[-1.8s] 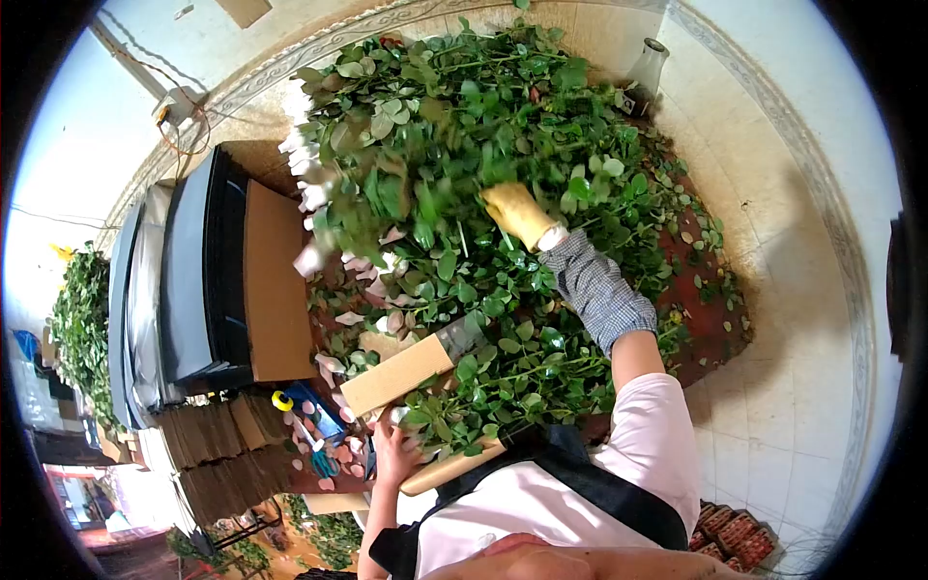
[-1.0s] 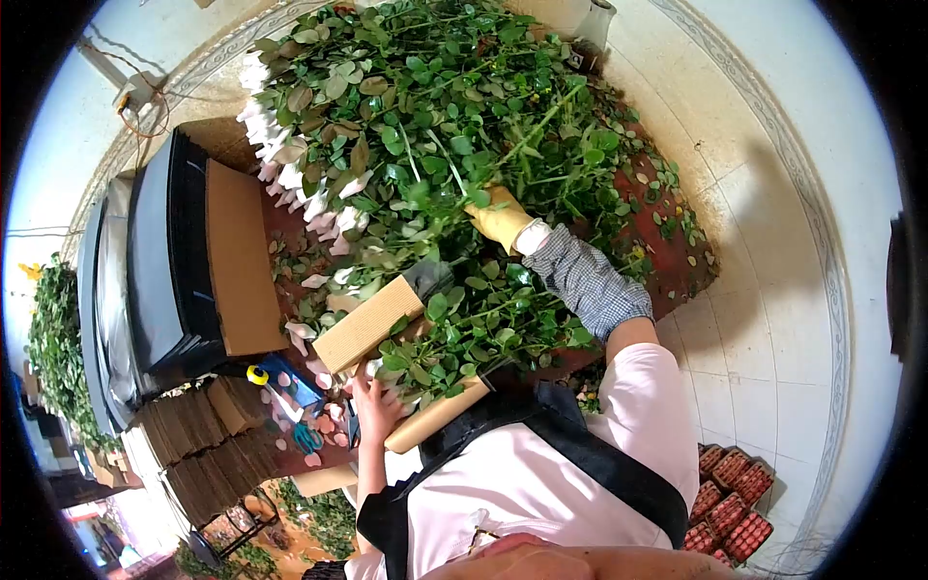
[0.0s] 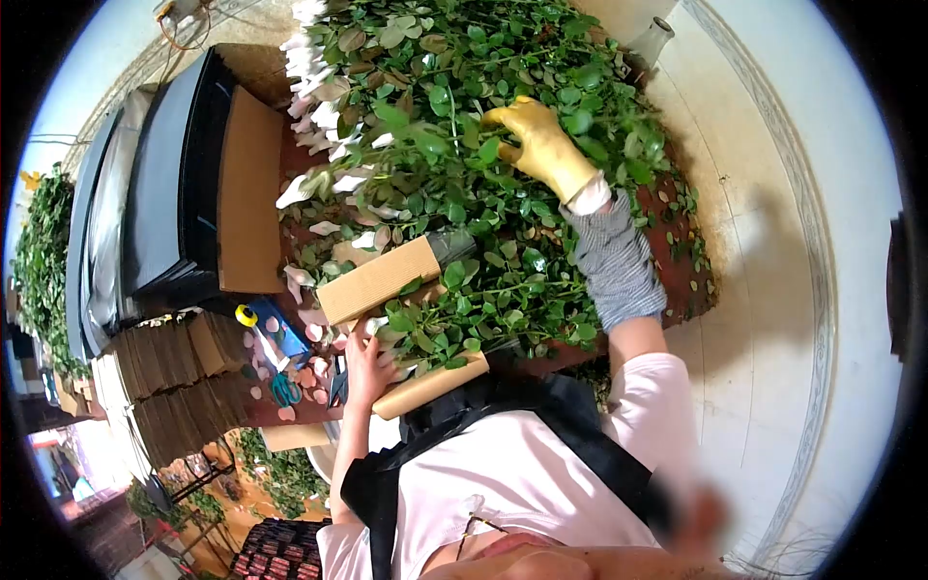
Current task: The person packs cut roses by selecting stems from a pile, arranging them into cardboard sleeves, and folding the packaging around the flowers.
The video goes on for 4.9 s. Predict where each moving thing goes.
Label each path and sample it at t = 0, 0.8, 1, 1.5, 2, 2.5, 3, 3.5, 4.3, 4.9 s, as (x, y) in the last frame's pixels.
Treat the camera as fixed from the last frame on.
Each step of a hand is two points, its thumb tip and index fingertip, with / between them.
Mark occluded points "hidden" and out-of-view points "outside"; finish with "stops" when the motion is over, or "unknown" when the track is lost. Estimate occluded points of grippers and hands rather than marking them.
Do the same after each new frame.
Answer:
white bud net sleeve: hidden hidden hidden hidden (388, 357) (360, 370) hidden hidden hidden hidden
white bud net sleeve: hidden hidden hidden hidden (377, 345) (377, 345) (351, 358) hidden hidden hidden
white bud net sleeve: hidden hidden hidden hidden (367, 331) (367, 331) (367, 331) (370, 332) (330, 345) hidden
white bud net sleeve: hidden hidden hidden hidden (346, 332) (346, 332) (346, 332) (346, 332) (346, 332) (315, 404)
leafy pink rose stem: (457, 141) (505, 188) (494, 170) (478, 300) (471, 307) stops
left hand: (389, 365)/(378, 334) (386, 359)/(377, 332) (391, 359)/(380, 334) (394, 362)/(384, 333) (351, 363)/(367, 367) (339, 376)/(342, 380) (335, 365)/(341, 365) (379, 344)/(378, 342) (323, 359)/(328, 358) (327, 410)/(319, 409)
right hand: (497, 144)/(488, 121) (508, 181)/(502, 170) (554, 176)/(528, 157) (506, 287)/(493, 277) (414, 355)/(390, 335) (423, 357)/(425, 350) (422, 346)/(426, 337) (412, 335)/(418, 326) (417, 292)/(402, 300) (401, 311)/(411, 304)

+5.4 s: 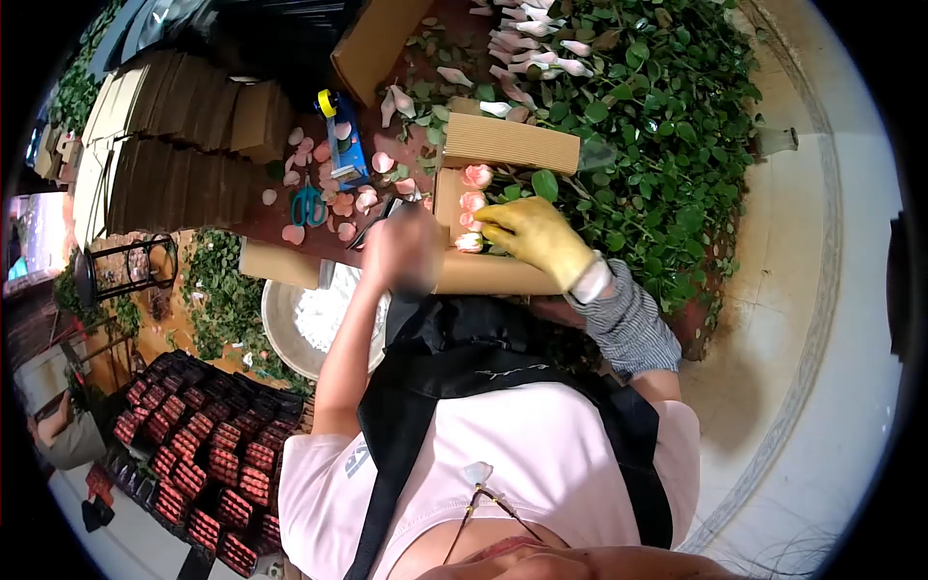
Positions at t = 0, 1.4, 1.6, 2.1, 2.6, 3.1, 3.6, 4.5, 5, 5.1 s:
large corrugated cardboard sheet: hidden hidden hidden hidden hidden hidden (577, 245) (482, 215) (491, 216) (493, 217)
left hand: (415, 223)/(411, 224) (469, 246)/(475, 229) (470, 245)/(481, 220) (473, 201)/(457, 181) (469, 201)/(456, 182) (476, 195)/(461, 181) (455, 199)/(455, 183) (270, 128)/(244, 116) (262, 132)/(225, 118) (276, 146)/(228, 136)
right hand: (488, 232)/(482, 218) (482, 217)/(483, 199) (487, 205)/(493, 189) (494, 198)/(495, 185) (490, 193)/(482, 175) (548, 308)/(523, 301) (578, 316)/(529, 240) (490, 222)/(481, 178) stops

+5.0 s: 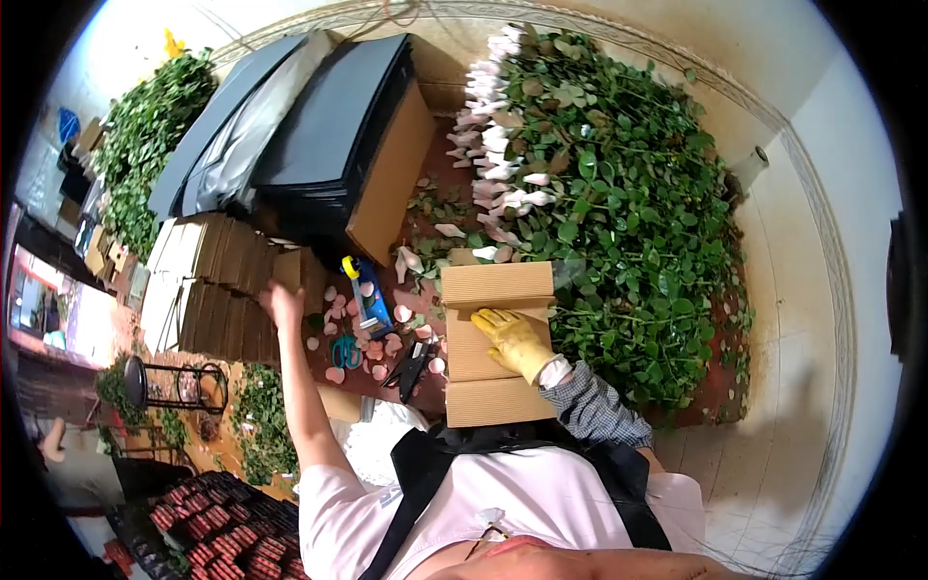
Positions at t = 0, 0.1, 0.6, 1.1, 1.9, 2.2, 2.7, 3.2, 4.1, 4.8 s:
large corrugated cardboard sheet: (490, 345) (491, 345) (507, 336) stops
small cardboard strip: (289, 271) (299, 282) (480, 342) (479, 339) (481, 336) (480, 337) (484, 335) (475, 330) stops
leafy pink rose stem: hidden hidden hidden hidden (608, 265) (632, 234) (631, 257) (596, 371) (592, 362) (592, 362)
left hand: (302, 289)/(271, 275) (314, 302)/(275, 291) (471, 337)/(456, 342) (500, 394)/(481, 352) (494, 392)/(493, 360) (493, 391)/(493, 357) (508, 387)/(492, 360) (493, 377)/(493, 364) (492, 370)/(490, 357) (492, 369)/(491, 355)
right hand: (489, 348)/(477, 317) (490, 349)/(477, 317) (509, 338)/(508, 331) (496, 341)/(484, 321) (633, 275)/(634, 277) (656, 248)/(655, 241) (697, 272)/(687, 256) (633, 373)/(635, 359) (594, 262)/(593, 260) (634, 195)/(634, 192)

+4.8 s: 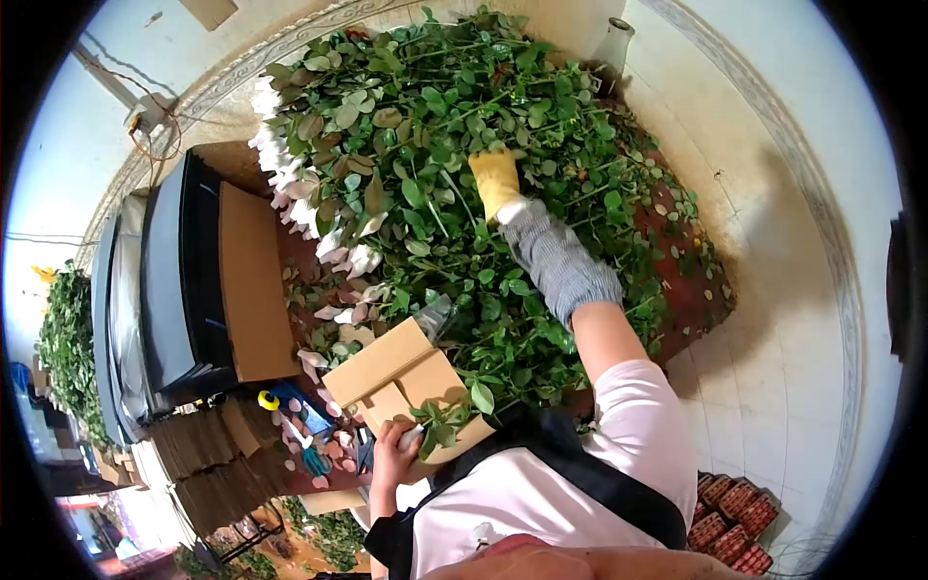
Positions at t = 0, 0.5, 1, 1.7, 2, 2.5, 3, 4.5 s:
leafy pink rose stem: hidden (463, 152) (464, 154) (480, 243) hidden hidden hidden hidden
leafy pink rose stem: hidden hidden hidden hidden (452, 178) (466, 343) (509, 371) (511, 375)
right hand: (481, 167)/(481, 162) (475, 171)/(472, 147) (479, 158)/(480, 161) (491, 249)/(491, 237) (472, 185)/(462, 166) (498, 333)/(482, 331) (527, 368)/(518, 357) (539, 254)/(535, 244)

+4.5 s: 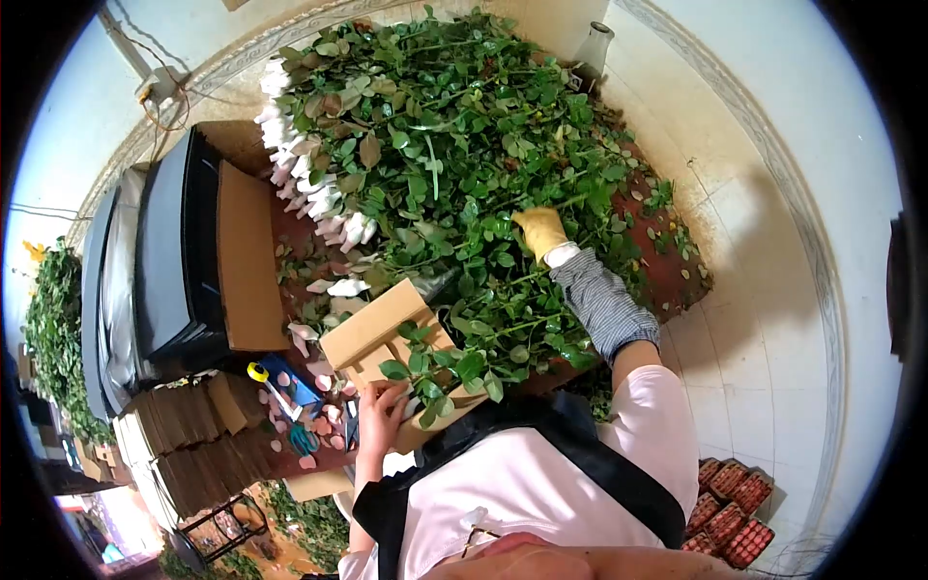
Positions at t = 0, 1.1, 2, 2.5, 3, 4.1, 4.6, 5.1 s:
leafy pink rose stem: hidden (401, 59) (455, 156) (487, 318) (495, 320) (479, 331) stops
leafy pink rose stem: (500, 220) (468, 242) (468, 242) (468, 242) (468, 242) (461, 180) (462, 216) hidden
left hand: (405, 401)/(403, 387) (405, 406)/(397, 388) (402, 399)/(395, 384) (402, 402)/(392, 388) (404, 401)/(393, 378) (403, 399)/(384, 371) stops
right hand: (524, 227)/(519, 218) (427, 58)/(425, 57) (493, 140)/(478, 132) (534, 299)/(523, 292) (530, 311)/(526, 300) (465, 182)/(453, 169) (436, 173)/(414, 147) (418, 147)/(415, 140)

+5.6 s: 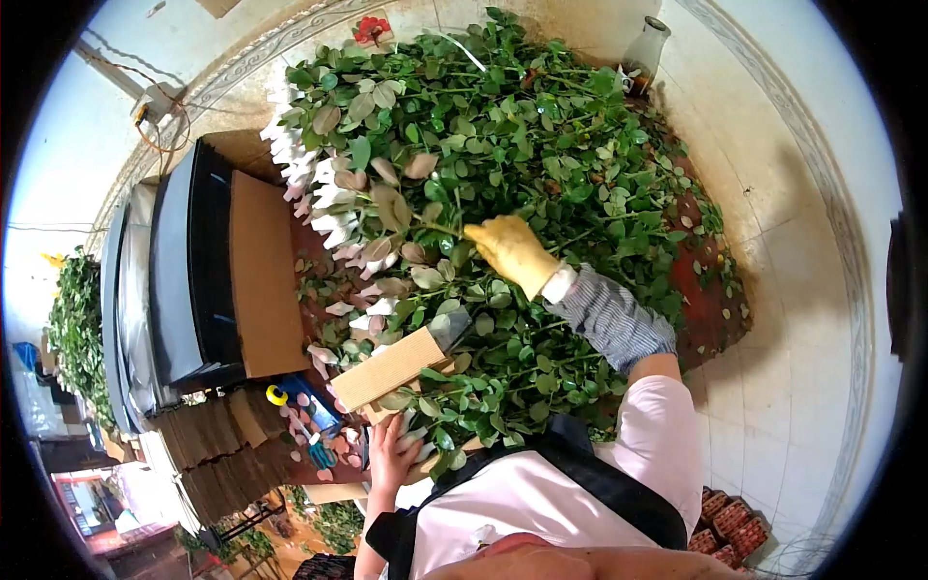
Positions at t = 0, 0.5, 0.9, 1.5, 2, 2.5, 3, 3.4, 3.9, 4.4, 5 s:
bunch of leafy pink roses: hidden (437, 104) (437, 104) (446, 169) (466, 236) (459, 237) (494, 287) (474, 304) stops
pale green plastic strap: hidden (428, 154) (397, 64) (422, 162) (422, 162) (422, 162) (422, 162) (422, 162) (422, 162) (465, 193) hidden
right hand: (480, 244)/(474, 238) (466, 201)/(450, 168) (414, 104)/(409, 76) (442, 201)/(433, 188) (437, 241)/(425, 207) (507, 221)/(483, 208) (520, 237)/(517, 216) (493, 249)/(489, 236) (450, 192)/(459, 162) (550, 236)/(537, 237) (718, 334)/(736, 335)

